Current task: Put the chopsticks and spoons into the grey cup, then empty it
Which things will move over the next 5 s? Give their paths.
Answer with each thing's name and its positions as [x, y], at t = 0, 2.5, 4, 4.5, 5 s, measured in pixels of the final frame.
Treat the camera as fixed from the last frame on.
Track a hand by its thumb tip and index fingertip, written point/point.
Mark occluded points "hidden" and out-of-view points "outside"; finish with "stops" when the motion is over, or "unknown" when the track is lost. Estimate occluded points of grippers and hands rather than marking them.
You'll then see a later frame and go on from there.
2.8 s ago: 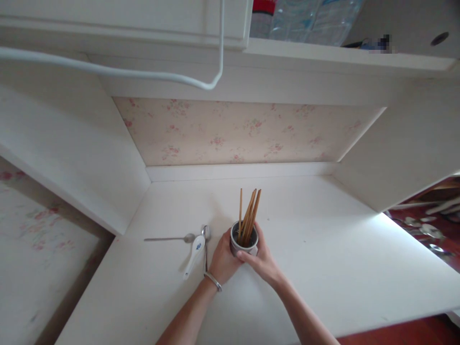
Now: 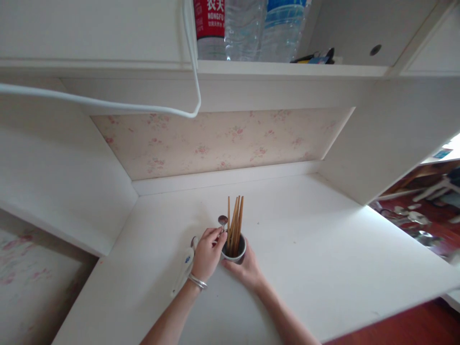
grey perforated metal cup: [234, 250] [227, 255] hidden [235, 256] [261, 233]
larger metal spoon: [195, 243] [243, 236] [238, 238] stops
white ceramic spoon: [184, 268] [184, 268] [187, 261] [225, 238] [232, 251]
left hand: [225, 236]/[226, 230] [235, 267]/[225, 240] [185, 252]/[184, 265] [221, 235]/[222, 243] [229, 246]/[225, 253]
right hand: [225, 262]/[233, 233] [235, 240]/[239, 239] unknown

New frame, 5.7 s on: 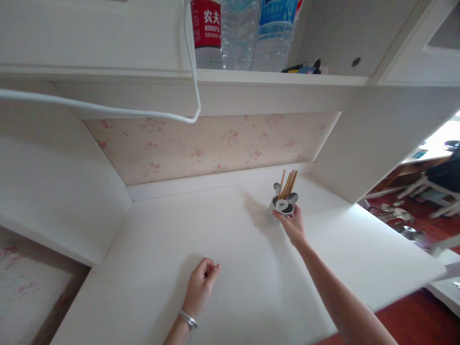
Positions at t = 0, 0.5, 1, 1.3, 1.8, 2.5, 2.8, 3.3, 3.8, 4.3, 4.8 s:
right hand: [275, 211]/[286, 202] [279, 211]/[291, 202] [279, 211]/[291, 203] [278, 211]/[289, 203] [267, 237]/[275, 230] [208, 258]/[208, 270] [208, 258]/[208, 270] [207, 259]/[209, 270] [207, 257]/[209, 271] [281, 223]/[298, 220] [268, 214]/[278, 207]

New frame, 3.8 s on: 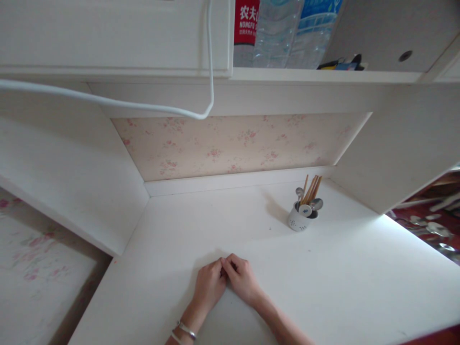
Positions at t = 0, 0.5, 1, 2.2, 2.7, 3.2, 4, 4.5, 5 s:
grey perforated metal cup: [300, 218] [300, 218] [294, 220] [217, 296] [214, 301] [242, 316] [256, 294] [255, 297] [254, 298]
bunch of wooden chopsticks: [312, 190] [312, 190] [302, 190] [182, 256] [194, 268] [189, 279] [180, 247] [176, 236] [181, 238]
slim long-handled metal spoon: [299, 195] [299, 195] [291, 195] [170, 274] [171, 277] [173, 280] [171, 252] [170, 242] [151, 229]
larger metal spoon: [316, 205] [316, 205] [307, 204] [204, 254] [195, 252] [190, 282] [188, 241] [187, 223] [187, 223]
white ceramic spoon: [305, 211] [305, 211] [297, 210] [197, 269] [192, 267] [174, 252] [187, 236] [195, 226] [195, 226]
left hand: [222, 269]/[227, 272] [228, 266]/[224, 277] [219, 256]/[216, 263] [188, 243]/[192, 236] [189, 242]/[198, 244] [178, 228]/[176, 230] [201, 210]/[201, 209] [177, 199]/[171, 201] [195, 208]/[197, 206]
right hand: [223, 259]/[225, 273] [300, 229]/[318, 228] [286, 219]/[296, 213] [223, 294]/[224, 285] [222, 287]/[219, 293] [250, 302]/[239, 313] [260, 281]/[241, 287] [260, 286]/[239, 287] [259, 287]/[238, 286]

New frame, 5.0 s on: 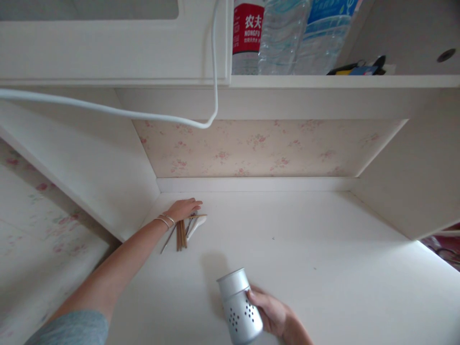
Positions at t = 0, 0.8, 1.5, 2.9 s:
grey perforated metal cup: [240, 306] [225, 223] hidden [211, 201]
bunch of wooden chopsticks: [181, 234] [178, 227] [172, 218] [173, 221]
left hand: [199, 207]/[201, 205] [180, 230]/[175, 221] [186, 227]/[186, 218] [231, 257]/[236, 271]
right hand: [250, 296]/[230, 291] [224, 226]/[229, 219] unknown

